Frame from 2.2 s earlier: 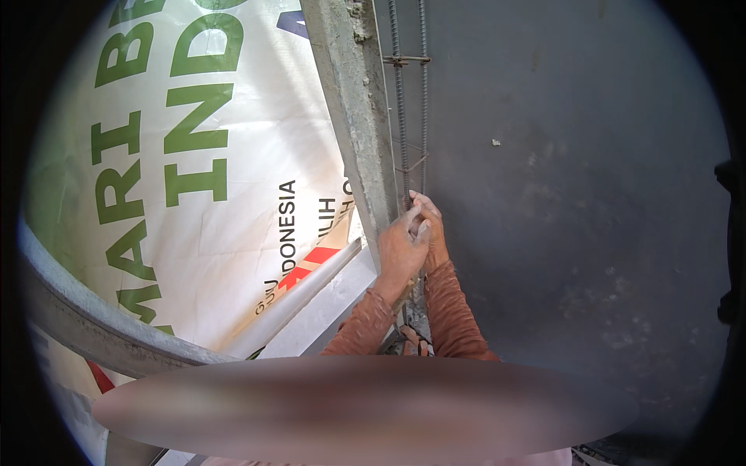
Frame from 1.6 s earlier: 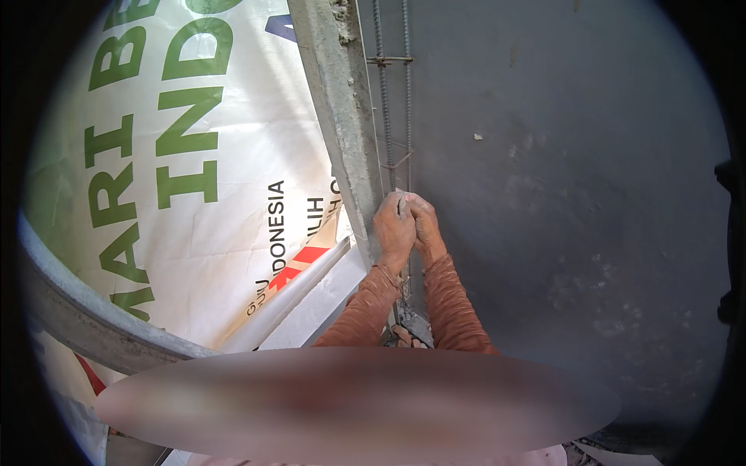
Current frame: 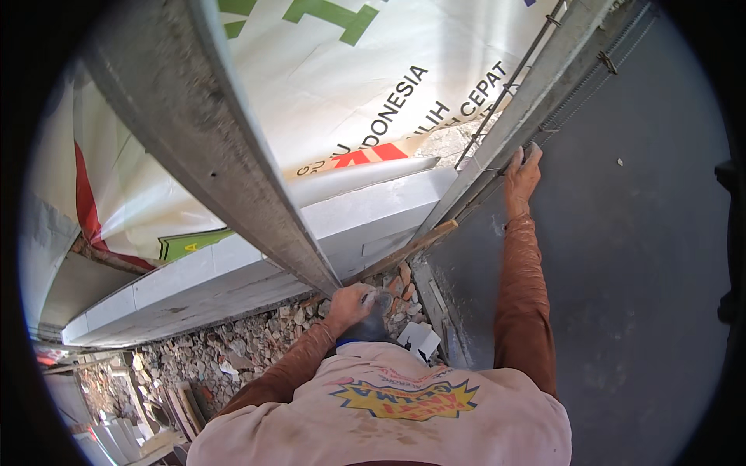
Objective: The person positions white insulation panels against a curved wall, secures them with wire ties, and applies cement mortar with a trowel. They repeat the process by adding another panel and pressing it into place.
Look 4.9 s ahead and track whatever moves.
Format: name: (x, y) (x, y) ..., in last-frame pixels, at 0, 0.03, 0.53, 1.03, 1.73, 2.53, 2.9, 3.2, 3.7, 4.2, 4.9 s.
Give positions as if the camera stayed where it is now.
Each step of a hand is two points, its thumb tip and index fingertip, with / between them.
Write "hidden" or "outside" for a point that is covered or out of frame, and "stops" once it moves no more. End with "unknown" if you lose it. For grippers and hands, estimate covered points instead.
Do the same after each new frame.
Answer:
left hand: (375, 297)/(374, 292) (372, 299)/(371, 295) (334, 345)/(328, 342) (308, 386)/(306, 386) (219, 378)/(223, 378) (260, 412)/(264, 407) (234, 431)/(237, 426) (217, 454)/(221, 451) (186, 413)/(187, 411) (150, 403)/(153, 400) (153, 407)/(157, 408)
right hand: (519, 148)/(530, 143) (519, 150)/(530, 144) (496, 225)/(503, 219) (419, 336)/(420, 338) (301, 308)/(306, 308) (225, 335)/(228, 335) (199, 342)/(201, 341) (152, 350)/(155, 349) (138, 347)/(140, 344) (134, 348)/(137, 347) (130, 345)/(132, 346)

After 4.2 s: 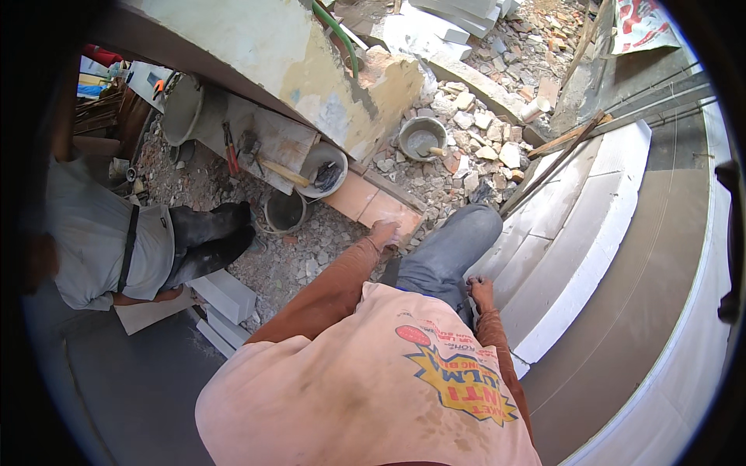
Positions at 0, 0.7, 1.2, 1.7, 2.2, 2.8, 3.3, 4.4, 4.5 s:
gray mortar bucket: (422, 140) (422, 140) (420, 152) (424, 146) (468, 130) (512, 122) (522, 131) (508, 142) (509, 142)
wooden-handled trowel: (432, 150) (432, 150) (432, 150) (443, 152) (476, 121) (526, 96) (546, 117) (530, 130) (545, 124)
left hand: (400, 222)/(400, 226) (424, 160)/(420, 163) (419, 134)/(418, 131) (417, 134)/(414, 136) (453, 105)/(454, 118) (493, 86)/(504, 100) (507, 87)/(519, 101) (492, 95)/(501, 112) (493, 96)/(502, 113)
right hand: (471, 277)/(469, 279) (483, 270)/(481, 270) (472, 197)/(469, 202) (453, 158)/(458, 162) (483, 133)/(486, 133) (536, 118)/(537, 117) (558, 145)/(559, 144) (545, 164)/(548, 157) (553, 160)/(558, 153)

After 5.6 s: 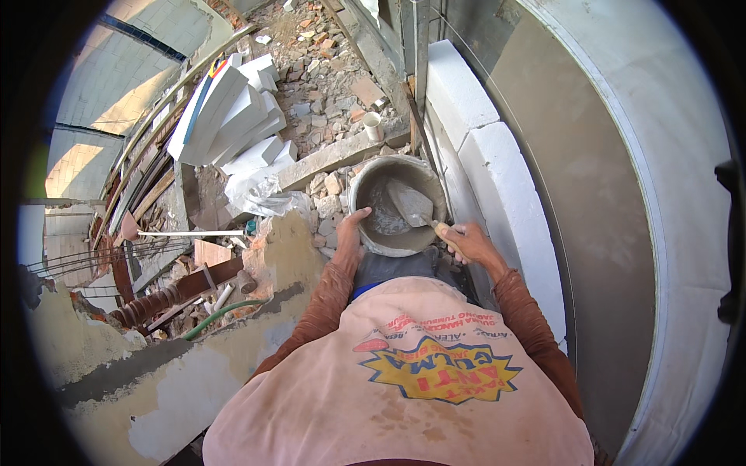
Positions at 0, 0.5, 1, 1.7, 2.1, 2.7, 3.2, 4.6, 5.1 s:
gray mortar bucket: (397, 206) (399, 195) (402, 148) (385, 132) (363, 139) (373, 139) (405, 149) (388, 139) (405, 140)
wooden-handled trowel: (420, 212) (412, 211) (409, 174) (460, 77) (473, 85) (476, 123) (427, 168) (481, 113) (415, 152)
left hand: (366, 209)/(371, 206) (366, 196)/(369, 193) (367, 149)/(375, 148) (353, 131)/(363, 131) (333, 138)/(341, 138) (342, 136)/(350, 136) (370, 140)/(378, 141) (356, 135)/(362, 136) (371, 132)/(379, 133)
right hand: (443, 233)/(449, 244) (429, 225)/(443, 234) (438, 204)/(438, 214) (460, 115)/(476, 110) (469, 119)/(484, 125) (489, 143)/(491, 164) (425, 196)/(439, 191) (472, 152)/(490, 138) (422, 178)/(430, 180)

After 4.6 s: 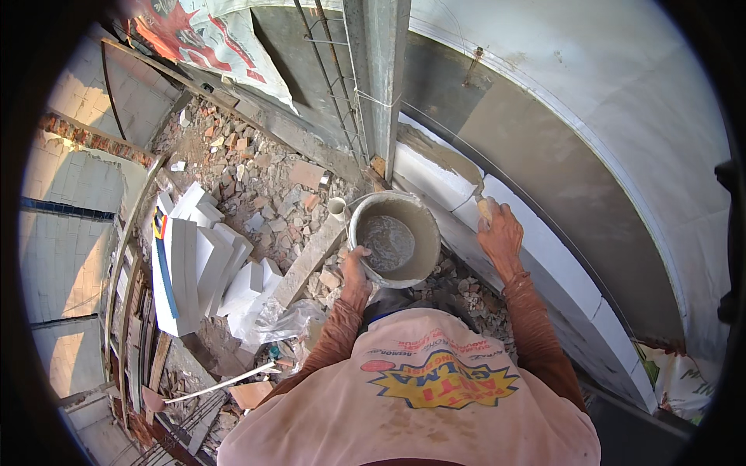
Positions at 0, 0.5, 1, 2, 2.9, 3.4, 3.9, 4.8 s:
gray mortar bucket: (394, 239) (413, 234) (412, 236) (413, 237) (401, 240) (395, 239) (412, 250) (401, 248)
wooden-handled trowel: (472, 181) (428, 240) (468, 208) (427, 250) (471, 188) (486, 238) (433, 266) (429, 148)
left hand: (365, 251)/(368, 247) (380, 243)/(384, 238) (382, 243)/(386, 238) (381, 244)/(386, 242) (368, 250)/(372, 244) (362, 245)/(367, 243) (381, 258)/(386, 249) (370, 259)/(374, 253)
right hand: (483, 221)/(490, 201) (448, 261)/(453, 257) (494, 253)/(496, 242) (451, 271)/(452, 265) (483, 217)/(486, 215) (495, 283)/(501, 273) (454, 286)/(457, 280) (443, 181)/(448, 171)

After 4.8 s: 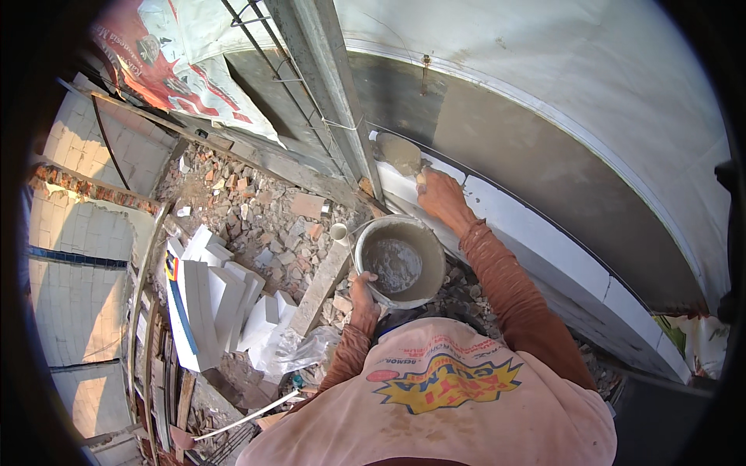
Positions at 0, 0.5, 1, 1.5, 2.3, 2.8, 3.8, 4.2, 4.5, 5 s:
gray mortar bucket: (399, 261) (391, 264) (399, 256) (414, 257) (434, 253) (423, 254) (447, 262) (437, 258) (420, 259) (412, 261)
wooden-handled trowel: (406, 161) (422, 177) (469, 204) (454, 247) (495, 224) (493, 217) (476, 269) (549, 246) (499, 239) (529, 251)
left hand: (370, 276)/(373, 270) (364, 278)/(368, 274) (371, 269)/(374, 267) (383, 268)/(386, 266) (404, 262)/(408, 256) (392, 262)/(396, 260) (413, 269)/(417, 265) (405, 265)/(408, 261) (389, 267)/(394, 266) (379, 270)/(383, 268)
right hand: (424, 190)/(428, 180) (437, 192)/(442, 192) (488, 221)/(489, 220) (491, 276)/(492, 258) (519, 264)/(520, 247) (506, 256)/(511, 247) (509, 298)/(505, 294) (548, 282)/(558, 271) (504, 267)/(503, 269) (526, 275)/(530, 276)

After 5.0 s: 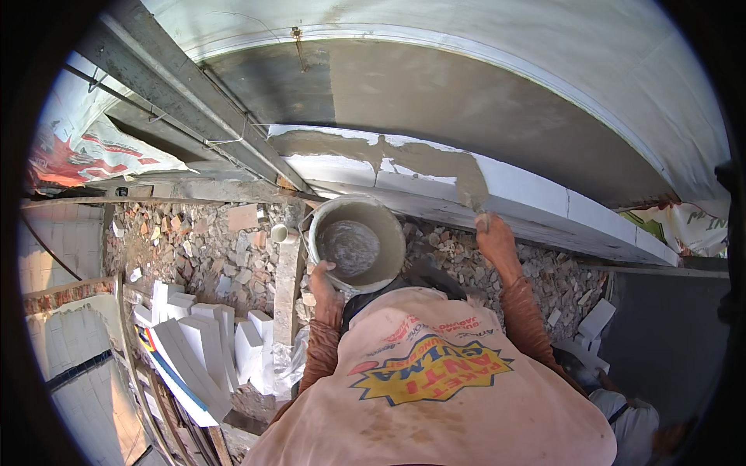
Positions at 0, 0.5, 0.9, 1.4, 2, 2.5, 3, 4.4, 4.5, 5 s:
gray mortar bucket: (357, 242) (355, 243) (360, 244) (386, 239) (399, 237) (383, 239) (366, 245) (358, 256) (355, 258) (344, 255)
wooden-handled trowel: (474, 193) (380, 180) (489, 198) (406, 241) (497, 190) (505, 200) (499, 195) (387, 181) (363, 169) (372, 236)
left hand: (328, 264)/(331, 260) (326, 265)/(330, 262) (331, 264)/(334, 258) (357, 257)/(360, 254) (368, 252)/(371, 246) (352, 256)/(355, 249) (335, 264)/(339, 259) (332, 277)/(335, 272) (330, 279)/(332, 274) (323, 280)/(325, 275)
right hand: (478, 219)/(483, 218) (399, 203)/(406, 204) (497, 238)/(503, 231) (433, 254)/(436, 246) (518, 226)/(520, 210) (510, 227)/(513, 221) (501, 228)/(508, 224) (402, 199)/(403, 205) (377, 190)/(383, 196) (406, 250)/(402, 236)

